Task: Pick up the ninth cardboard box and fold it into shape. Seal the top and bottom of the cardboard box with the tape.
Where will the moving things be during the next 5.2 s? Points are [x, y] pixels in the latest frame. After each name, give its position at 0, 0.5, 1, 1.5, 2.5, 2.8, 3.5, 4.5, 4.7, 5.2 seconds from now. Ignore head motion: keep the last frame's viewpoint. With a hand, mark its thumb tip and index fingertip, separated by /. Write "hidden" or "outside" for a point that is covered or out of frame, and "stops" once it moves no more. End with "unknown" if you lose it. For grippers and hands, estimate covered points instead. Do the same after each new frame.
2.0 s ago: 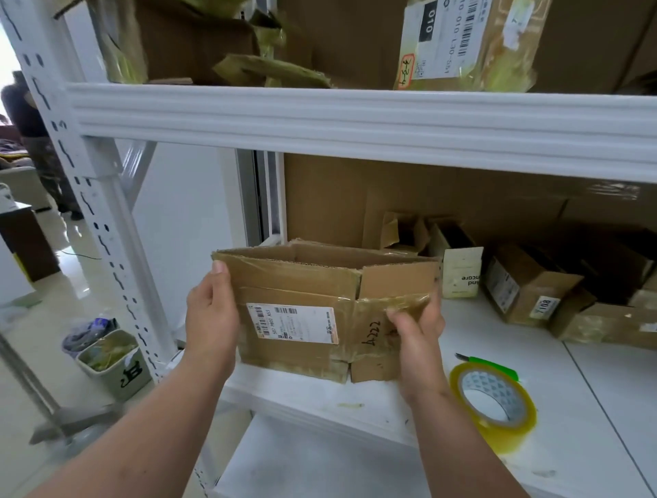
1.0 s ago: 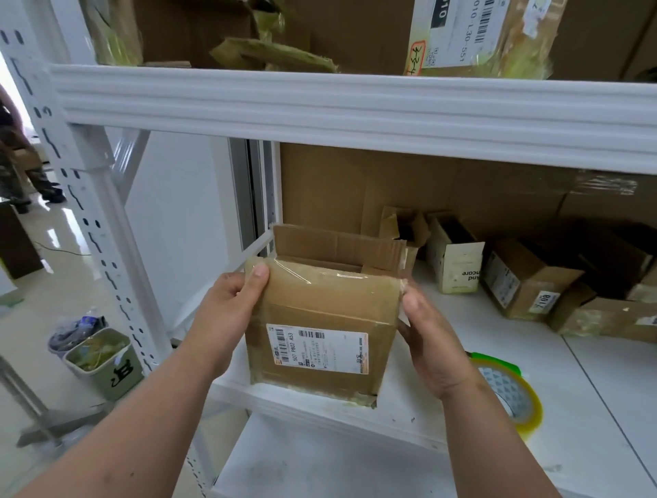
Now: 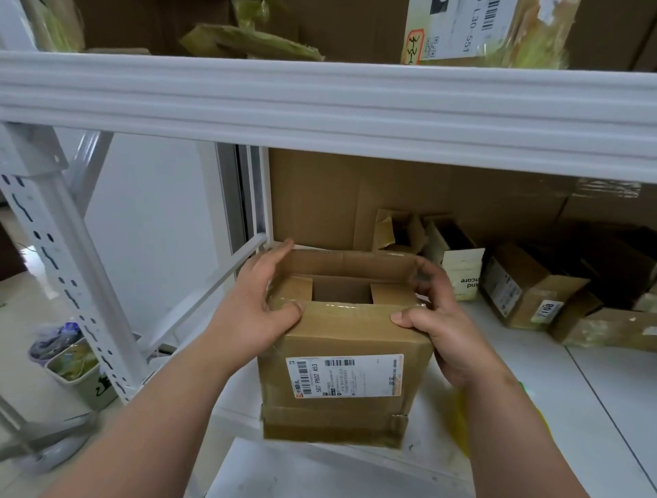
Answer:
brown cardboard box with white shipping label: [344, 349] [341, 357] [336, 361] [337, 357] [348, 358] [348, 369] [378, 382] stops
yellow packing tape roll: [461, 421] [461, 421] [461, 421] [461, 421] [486, 336] [416, 298] [385, 310] [372, 314] [372, 317] [433, 318]
left hand: [305, 300]/[300, 236] [298, 303]/[307, 291] [341, 328]/[331, 283] [333, 337]/[316, 277] [318, 300]/[317, 301] [312, 324]/[312, 321] [322, 289]/[334, 283] [310, 298]/[317, 316] [301, 297]/[310, 315] [307, 295]/[313, 318]
right hand: [391, 322]/[403, 255] [383, 299]/[396, 299] [345, 310]/[340, 281] [378, 319]/[385, 281] [476, 330]/[476, 324] [411, 315]/[410, 298] [376, 330]/[374, 305] [376, 333]/[382, 328] [360, 331]/[391, 325] [412, 334]/[430, 325]

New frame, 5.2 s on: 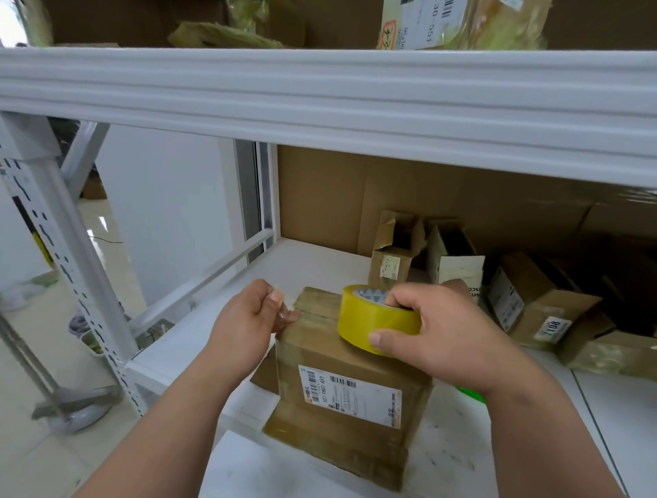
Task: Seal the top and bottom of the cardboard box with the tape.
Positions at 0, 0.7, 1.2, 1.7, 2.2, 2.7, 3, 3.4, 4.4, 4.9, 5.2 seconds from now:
yellow packing tape roll: [380, 319] [385, 306] [390, 325] [461, 327] [492, 347] [500, 375] [492, 376] [491, 387] [476, 389] stops
left hand: [274, 288]/[278, 311] [264, 276]/[273, 277] [266, 281]/[273, 290] [272, 282]/[277, 298] [273, 294]/[278, 302] [268, 290]/[280, 294] [267, 286]/[276, 291] [274, 292]/[279, 296] [295, 293]/[300, 323] [321, 299]/[298, 327] [307, 298]/[292, 331]
right hand: [362, 335]/[386, 328] [376, 294]/[409, 304] [385, 367]/[406, 353] [452, 312]/[467, 326] [478, 305]/[476, 320] [463, 324]/[474, 340] [455, 328]/[470, 345] [450, 337]/[476, 357] [441, 341]/[445, 341] [411, 333]/[440, 351] [429, 338]/[437, 350]

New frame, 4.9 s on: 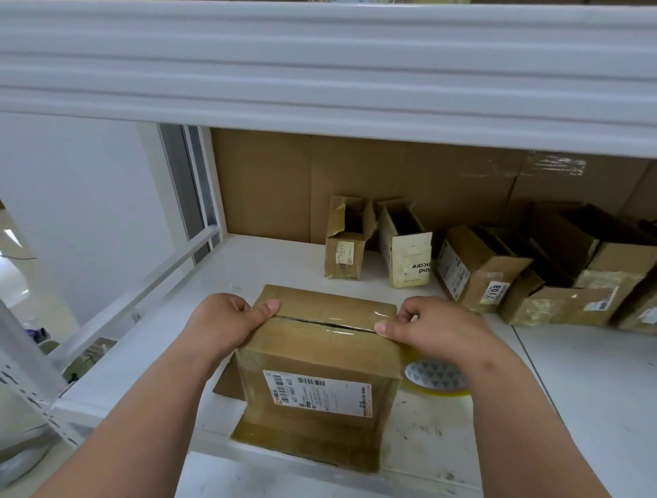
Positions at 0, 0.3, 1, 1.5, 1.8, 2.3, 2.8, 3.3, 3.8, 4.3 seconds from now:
brown cardboard box with white shipping label: [318, 370] [318, 370] [305, 345] [303, 318] [302, 304] [301, 303] [303, 297] [301, 292] [296, 289] [295, 291]
yellow packing tape roll: [436, 370] [439, 368] [403, 383] [362, 381] [338, 369] [335, 395] [330, 391] stops
green utility knife: [452, 368] [452, 368] [452, 368] [452, 368] [452, 368] [452, 368] [452, 368] [422, 359] [385, 320] [326, 332]
left hand: [278, 296]/[256, 329] [263, 297]/[250, 334] [306, 279]/[271, 253] [343, 320]/[319, 273] [324, 303]/[315, 274] [313, 302]/[304, 287] [297, 316]/[278, 291] [322, 339]/[284, 291] [311, 337]/[270, 295] [313, 336]/[275, 293]
right hand: [372, 318]/[401, 331] [390, 319]/[398, 330] [374, 364]/[367, 343] [365, 396]/[353, 325] [336, 386]/[325, 366] [338, 393]/[326, 381] [328, 384]/[327, 384] [424, 371]/[416, 340] [388, 321]/[376, 313] [328, 324]/[321, 326]

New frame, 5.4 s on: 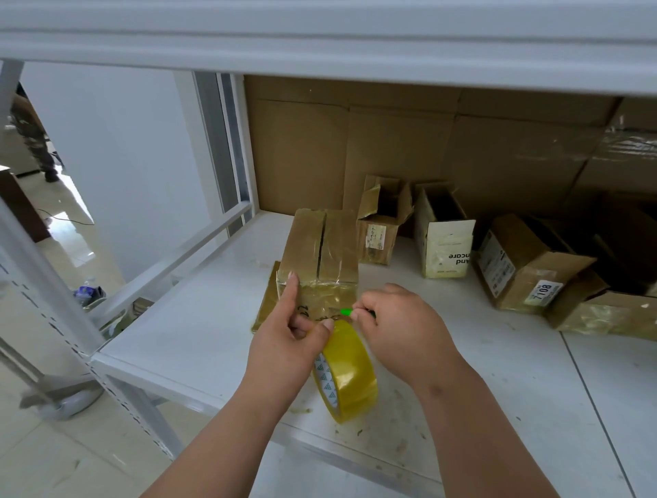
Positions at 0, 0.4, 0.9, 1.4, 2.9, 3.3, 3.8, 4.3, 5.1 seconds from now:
green utility knife: [348, 312] [330, 313] [323, 310] [346, 312] [433, 387] stops
left hand: [332, 317]/[291, 267] [333, 318]/[292, 268] [330, 321]/[292, 268] [332, 321]/[289, 267] [338, 329]/[280, 261] [324, 279]/[317, 246] [324, 308]/[327, 270] [324, 304]/[324, 270] [336, 316]/[339, 316]
right hand: [355, 303]/[354, 313] [332, 306]/[330, 312] [329, 297]/[330, 306] [355, 299]/[355, 311] [344, 328]/[340, 326] [346, 322]/[343, 325] [346, 321]/[345, 325] [341, 321]/[340, 324] [342, 320]/[338, 326]

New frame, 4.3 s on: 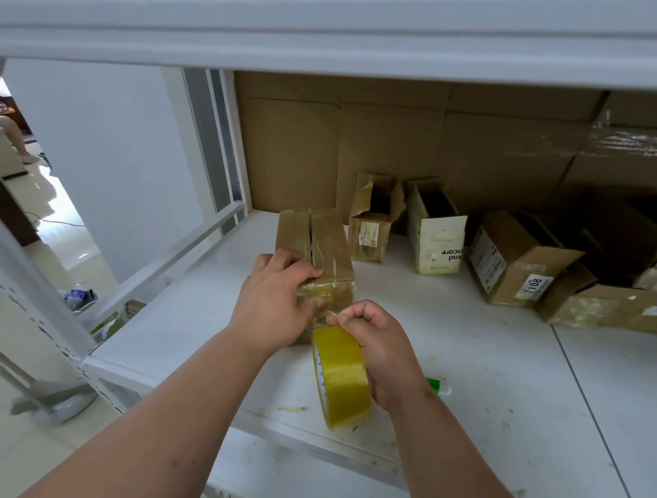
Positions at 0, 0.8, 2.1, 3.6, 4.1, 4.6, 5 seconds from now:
yellow packing tape roll: [341, 376] [343, 376] [343, 323] [413, 285] [392, 306] [392, 324] [377, 328]
left hand: [317, 302]/[318, 269] [329, 314]/[333, 314] [276, 268]/[281, 284] [240, 273]/[243, 280] [269, 300]/[269, 308] [276, 270]/[286, 280] [285, 282]/[288, 266]
right hand: [335, 319]/[333, 321] [336, 318]/[332, 324] [381, 335]/[372, 340] [393, 240]/[393, 251] [369, 264]/[368, 271] [361, 270]/[372, 291] [339, 285]/[363, 288]

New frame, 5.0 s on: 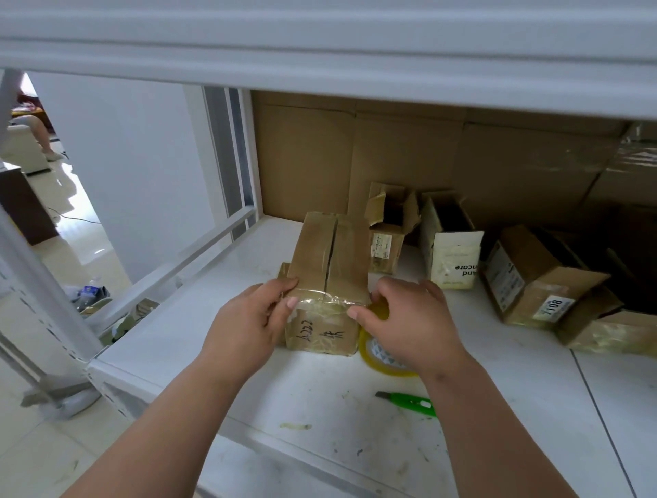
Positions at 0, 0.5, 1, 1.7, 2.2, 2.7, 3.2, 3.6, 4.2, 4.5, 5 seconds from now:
brown cardboard box with white shipping label: [328, 284] [325, 285] [322, 284] [327, 279] [312, 266] [303, 260] [311, 266] stops
yellow packing tape roll: [386, 347] [375, 355] [378, 340] [374, 339] [345, 339] [287, 348] [288, 361] stops
green utility knife: [411, 404] [411, 404] [411, 404] [411, 404] [411, 404] [411, 404] [411, 404] [411, 404] [396, 398] [390, 347] [295, 302]
left hand: [293, 295]/[296, 278] [306, 291]/[292, 270] [297, 289]/[293, 266] [290, 289]/[293, 254] [280, 265]/[261, 251] [281, 284]/[273, 258] [278, 273]/[276, 255] [279, 291]/[258, 254] [277, 305]/[260, 277] [275, 304]/[275, 316] [271, 304]/[273, 320]
right hand: [348, 300]/[372, 304] [348, 302]/[366, 294] [354, 300]/[365, 302] [359, 296]/[365, 302] [333, 322]/[324, 294] [284, 343]/[296, 306] [281, 359]/[284, 353] [285, 385]/[286, 363] [389, 394]/[400, 386] [388, 351]/[396, 353] [305, 303]/[289, 291]

